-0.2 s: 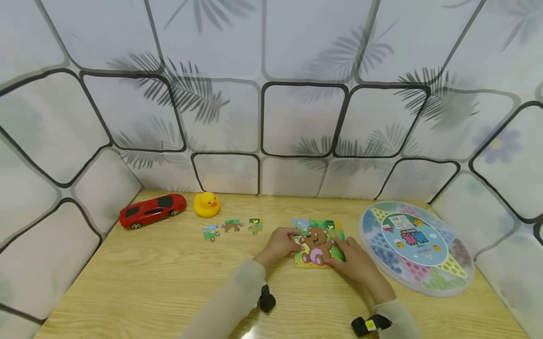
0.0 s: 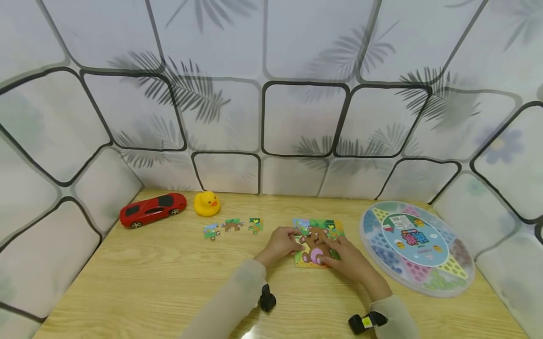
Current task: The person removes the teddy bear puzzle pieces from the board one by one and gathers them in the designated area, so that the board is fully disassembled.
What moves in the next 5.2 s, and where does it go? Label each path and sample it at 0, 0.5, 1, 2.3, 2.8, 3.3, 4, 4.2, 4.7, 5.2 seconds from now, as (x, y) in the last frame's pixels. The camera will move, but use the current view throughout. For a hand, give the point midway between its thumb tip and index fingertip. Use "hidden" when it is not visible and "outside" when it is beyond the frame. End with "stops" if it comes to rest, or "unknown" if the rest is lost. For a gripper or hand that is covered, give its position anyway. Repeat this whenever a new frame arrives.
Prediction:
puzzle piece with brown bear paw and pale green edge: (303, 239) (303, 239) (303, 238) (304, 236) (302, 234) (286, 232) (235, 236) (214, 233) (186, 243) (183, 250)
left hand: (304, 241) (304, 240) (304, 240) (300, 233) (296, 229) (278, 228) (227, 231) (207, 229) (180, 238) (179, 245)

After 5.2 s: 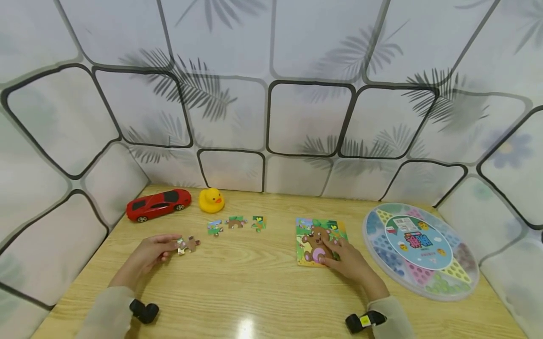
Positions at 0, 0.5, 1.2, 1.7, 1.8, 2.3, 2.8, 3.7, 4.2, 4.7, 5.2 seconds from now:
left hand: (183, 240) (182, 240) (186, 237) (229, 223) (242, 221) (287, 221) (314, 232) (317, 236) stops

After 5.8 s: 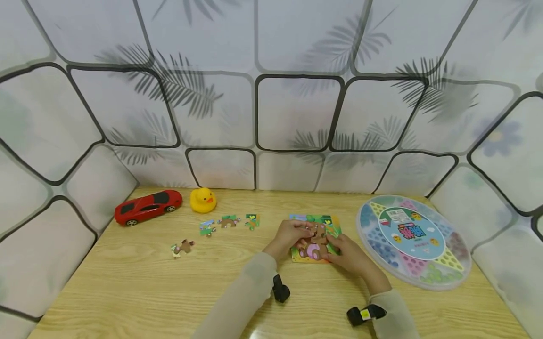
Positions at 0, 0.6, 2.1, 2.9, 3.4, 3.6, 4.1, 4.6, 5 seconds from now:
brown bear torso puzzle piece with pink tip: (318, 235) (318, 235) (296, 238) (244, 245) (222, 248) stops
left hand: (313, 230) (312, 229) (288, 229) (239, 239) (217, 241) (215, 241) (214, 241) (215, 241) (224, 238)

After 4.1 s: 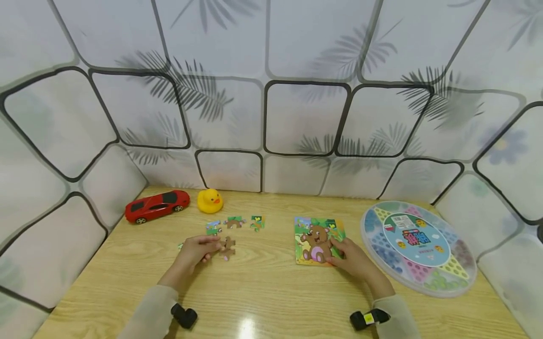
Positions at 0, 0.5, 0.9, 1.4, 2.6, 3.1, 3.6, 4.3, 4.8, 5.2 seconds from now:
left hand: (221, 241) (221, 241) (230, 238) (255, 231) (323, 238) (330, 241) stops
right hand: (328, 247) (328, 247) (328, 247) (328, 247) (328, 247) (329, 246) (333, 248) (341, 249) stops

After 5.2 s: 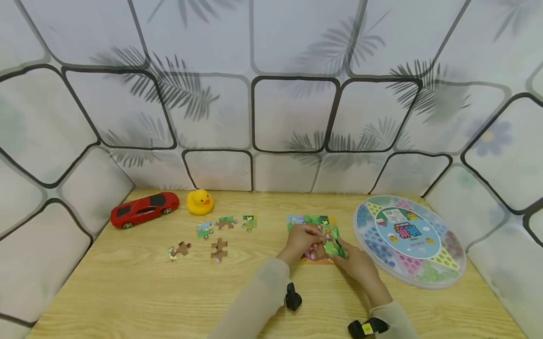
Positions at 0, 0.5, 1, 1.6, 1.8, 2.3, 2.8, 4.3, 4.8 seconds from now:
green foliage puzzle piece with brown tab: (330, 238) (331, 239) (330, 238) (330, 237) (330, 237) (331, 236) (331, 236) (324, 232) (291, 236)
left hand: (324, 236) (323, 233) (322, 233) (322, 234) (322, 232) (322, 232) (322, 233) (315, 229) (284, 234)

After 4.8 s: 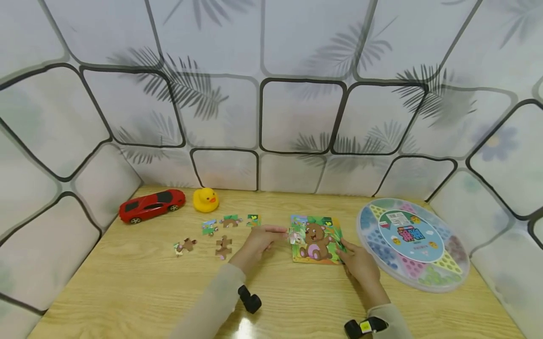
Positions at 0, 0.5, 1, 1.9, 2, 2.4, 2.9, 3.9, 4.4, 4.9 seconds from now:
green foliage puzzle piece with brown tab: (295, 235) (265, 237) (249, 242) (244, 243) stops
left hand: (288, 234) (257, 233) (243, 236) (239, 233) (240, 233) (253, 230) (278, 233) (303, 242) (304, 246) (303, 247)

